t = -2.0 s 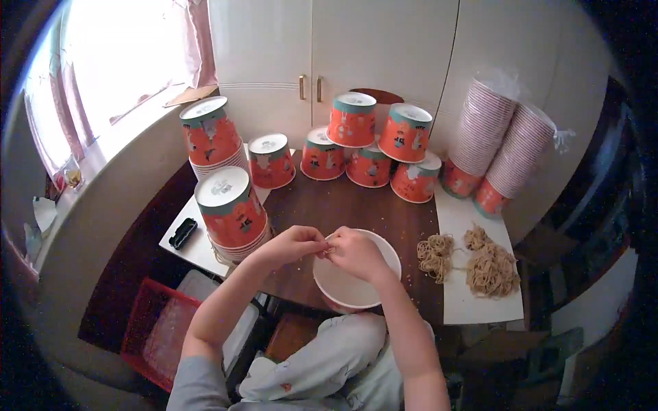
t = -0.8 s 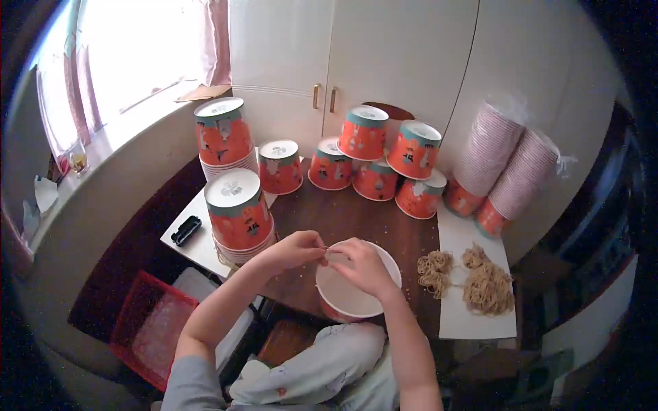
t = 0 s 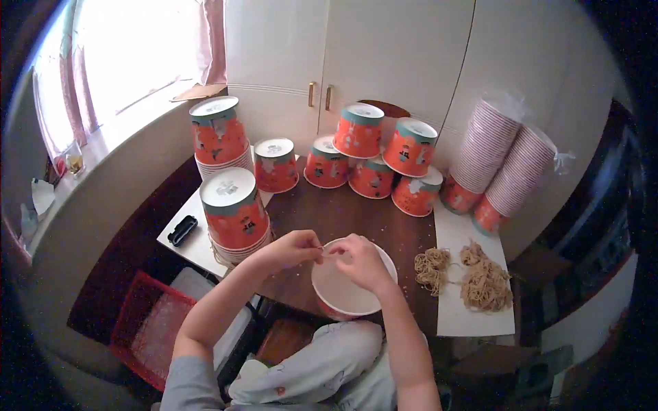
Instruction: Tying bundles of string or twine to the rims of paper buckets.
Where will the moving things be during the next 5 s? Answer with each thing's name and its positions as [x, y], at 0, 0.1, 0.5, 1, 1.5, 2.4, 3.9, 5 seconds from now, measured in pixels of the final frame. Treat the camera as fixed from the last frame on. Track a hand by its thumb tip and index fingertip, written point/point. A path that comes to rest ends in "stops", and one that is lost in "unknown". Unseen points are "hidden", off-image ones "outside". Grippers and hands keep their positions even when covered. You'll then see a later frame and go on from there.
piece of tan twine: [327, 254] [326, 253] [322, 252] [316, 258] [319, 251] [312, 260] [315, 257] [315, 255]
left hand: [321, 253]/[318, 253] [323, 253]/[319, 254] [317, 248]/[315, 251] [319, 252]/[315, 250] [320, 257]/[315, 251] [306, 260]/[300, 259] [308, 262]/[313, 252] [311, 260]/[310, 254]
right hand: [337, 259]/[337, 253] [331, 261]/[331, 254] [331, 261]/[334, 259] [310, 272]/[311, 268] [316, 262]/[321, 236] [315, 261]/[318, 251] [317, 258]/[324, 249] [318, 257]/[327, 250]

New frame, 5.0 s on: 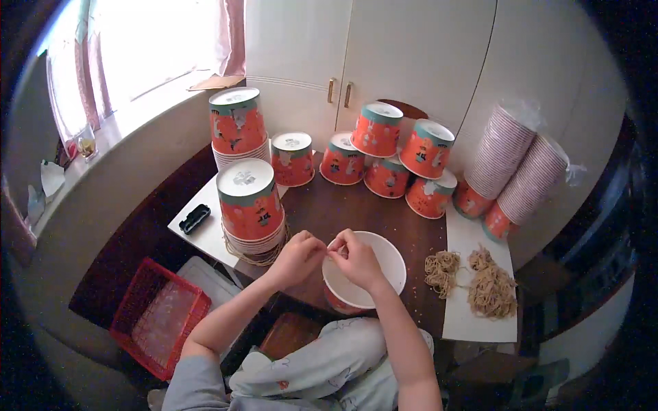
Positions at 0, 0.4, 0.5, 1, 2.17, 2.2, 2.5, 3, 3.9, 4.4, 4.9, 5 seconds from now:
right hand: [330, 252]/[339, 246] [330, 253]/[336, 248] [330, 253]/[335, 248] [326, 255]/[329, 250] [331, 252]/[330, 251] [331, 252]/[329, 252] [329, 255]/[328, 255] [329, 251]/[328, 253] [327, 249]/[325, 252] stops

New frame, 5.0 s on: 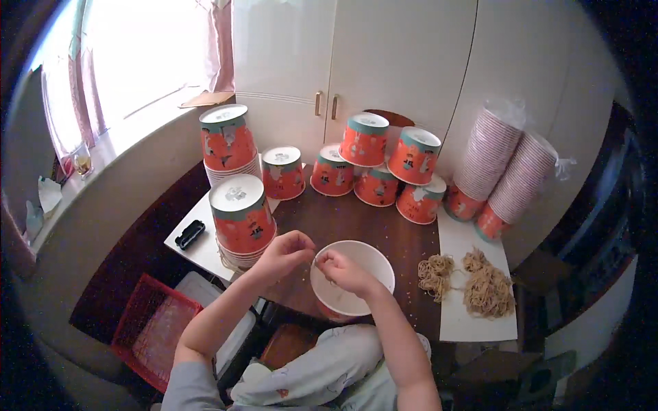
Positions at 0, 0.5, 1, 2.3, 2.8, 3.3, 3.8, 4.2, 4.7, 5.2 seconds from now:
orange paper bucket with white interior: [353, 282] [353, 282] [353, 282] [353, 282] [351, 279] [359, 284] [358, 270] [350, 263] [361, 286] [362, 285]
piece of tan twine: [316, 261] [316, 261] [317, 259] [316, 255] [326, 257] [336, 255] [334, 259] [333, 262] [333, 256] [330, 261]
left hand: [312, 254]/[313, 248] [313, 264]/[312, 262] [313, 260]/[313, 259] [312, 261]/[312, 255] [316, 264]/[312, 260] [314, 270]/[316, 252] [325, 281]/[321, 268] [325, 289]/[321, 274] [327, 274]/[328, 259] [324, 267]/[323, 262]
right hand: [317, 264]/[315, 265] [321, 258]/[320, 260] [320, 259]/[320, 260] [321, 256]/[321, 256] [324, 249]/[326, 241] [339, 232]/[343, 233] [335, 242]/[337, 235] [338, 253]/[337, 239] stops

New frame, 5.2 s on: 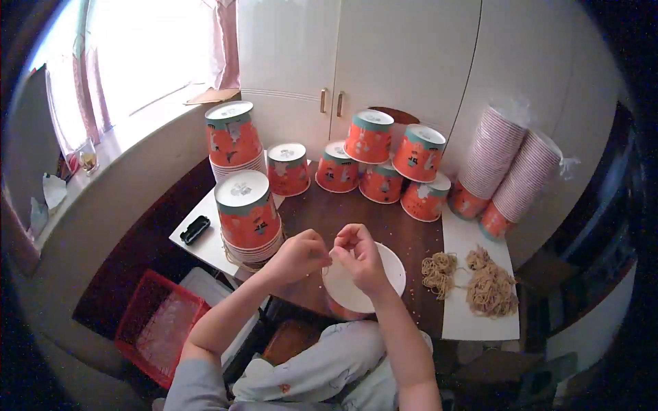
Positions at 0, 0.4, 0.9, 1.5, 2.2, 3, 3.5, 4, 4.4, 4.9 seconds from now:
piece of tan twine: [332, 257] [338, 253] [340, 251] [343, 248] [344, 247] [360, 236] [358, 246] [360, 250] [376, 243] [411, 246]
left hand: [326, 262]/[325, 257] [323, 273]/[321, 269] [323, 273]/[325, 267] [321, 275]/[318, 272] [319, 274]/[320, 268] [320, 280]/[324, 275] [324, 283]/[328, 274] [323, 284]/[326, 277] [323, 282]/[324, 277] [318, 282]/[319, 276]
right hand: [336, 248]/[340, 235] [347, 244]/[357, 230] [349, 241]/[358, 228] [355, 237]/[364, 229] [354, 239]/[366, 232] [377, 226]/[385, 221] [373, 230]/[381, 224] [369, 235]/[376, 226] [398, 228]/[408, 221] [437, 217]/[438, 220]

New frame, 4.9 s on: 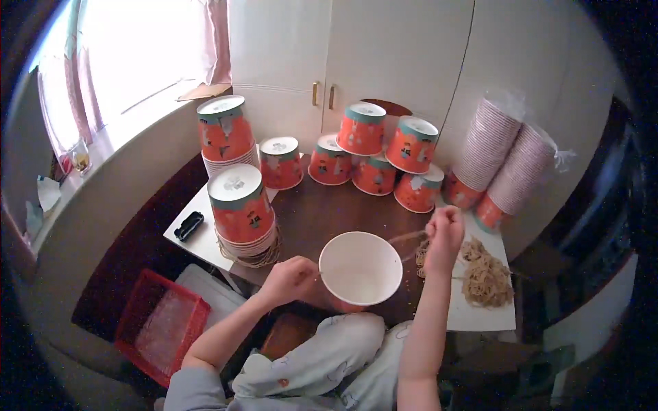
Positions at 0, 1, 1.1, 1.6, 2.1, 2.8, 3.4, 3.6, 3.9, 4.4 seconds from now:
orange paper bucket with white interior: [360, 271] [354, 234] [349, 231] [361, 216] [351, 191] [308, 215] [363, 257] [371, 265] [375, 275] [380, 273]
piece of tan twine: [407, 237] [336, 274] [328, 274] [328, 268] [328, 259] [390, 252] [400, 247] [379, 245] stops
left hand: [314, 275]/[315, 269] [325, 220]/[330, 208] [322, 216]/[323, 205] [324, 245]/[323, 244] [299, 235]/[287, 244] [262, 198]/[251, 200] [320, 253]/[312, 250] [337, 276]/[326, 268] [352, 296]/[335, 268] [344, 269]/[345, 253]
right hand: [432, 208]/[433, 212] [370, 253]/[361, 256] [354, 255]/[348, 247] [340, 253]/[335, 244] [358, 249]/[339, 247] [416, 240]/[412, 229] [414, 234]/[416, 214] [383, 236]/[375, 233] [381, 237]/[372, 227] [387, 237]/[375, 223]

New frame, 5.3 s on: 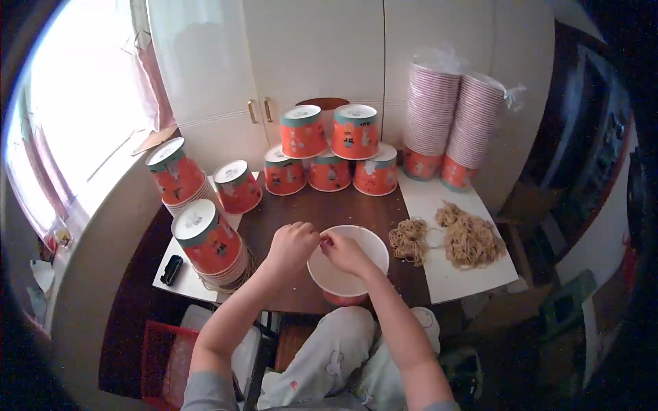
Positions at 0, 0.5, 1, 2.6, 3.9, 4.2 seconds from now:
orange paper bucket with white interior: [347, 264] [346, 262] [345, 262] [345, 260] [330, 263] [331, 263]
piece of tan twine: [320, 239] [319, 240] [314, 244] [311, 243] [301, 264] [303, 265]
left hand: [311, 248]/[310, 243] [311, 246]/[312, 238] [307, 250]/[311, 241] [303, 246]/[303, 244] [279, 261]/[284, 248] [301, 268]/[302, 265]
right hand: [319, 244]/[317, 240] [326, 241]/[327, 241] [322, 244]/[324, 244] [319, 248]/[321, 243] [314, 263]/[307, 262] [315, 257]/[307, 258]

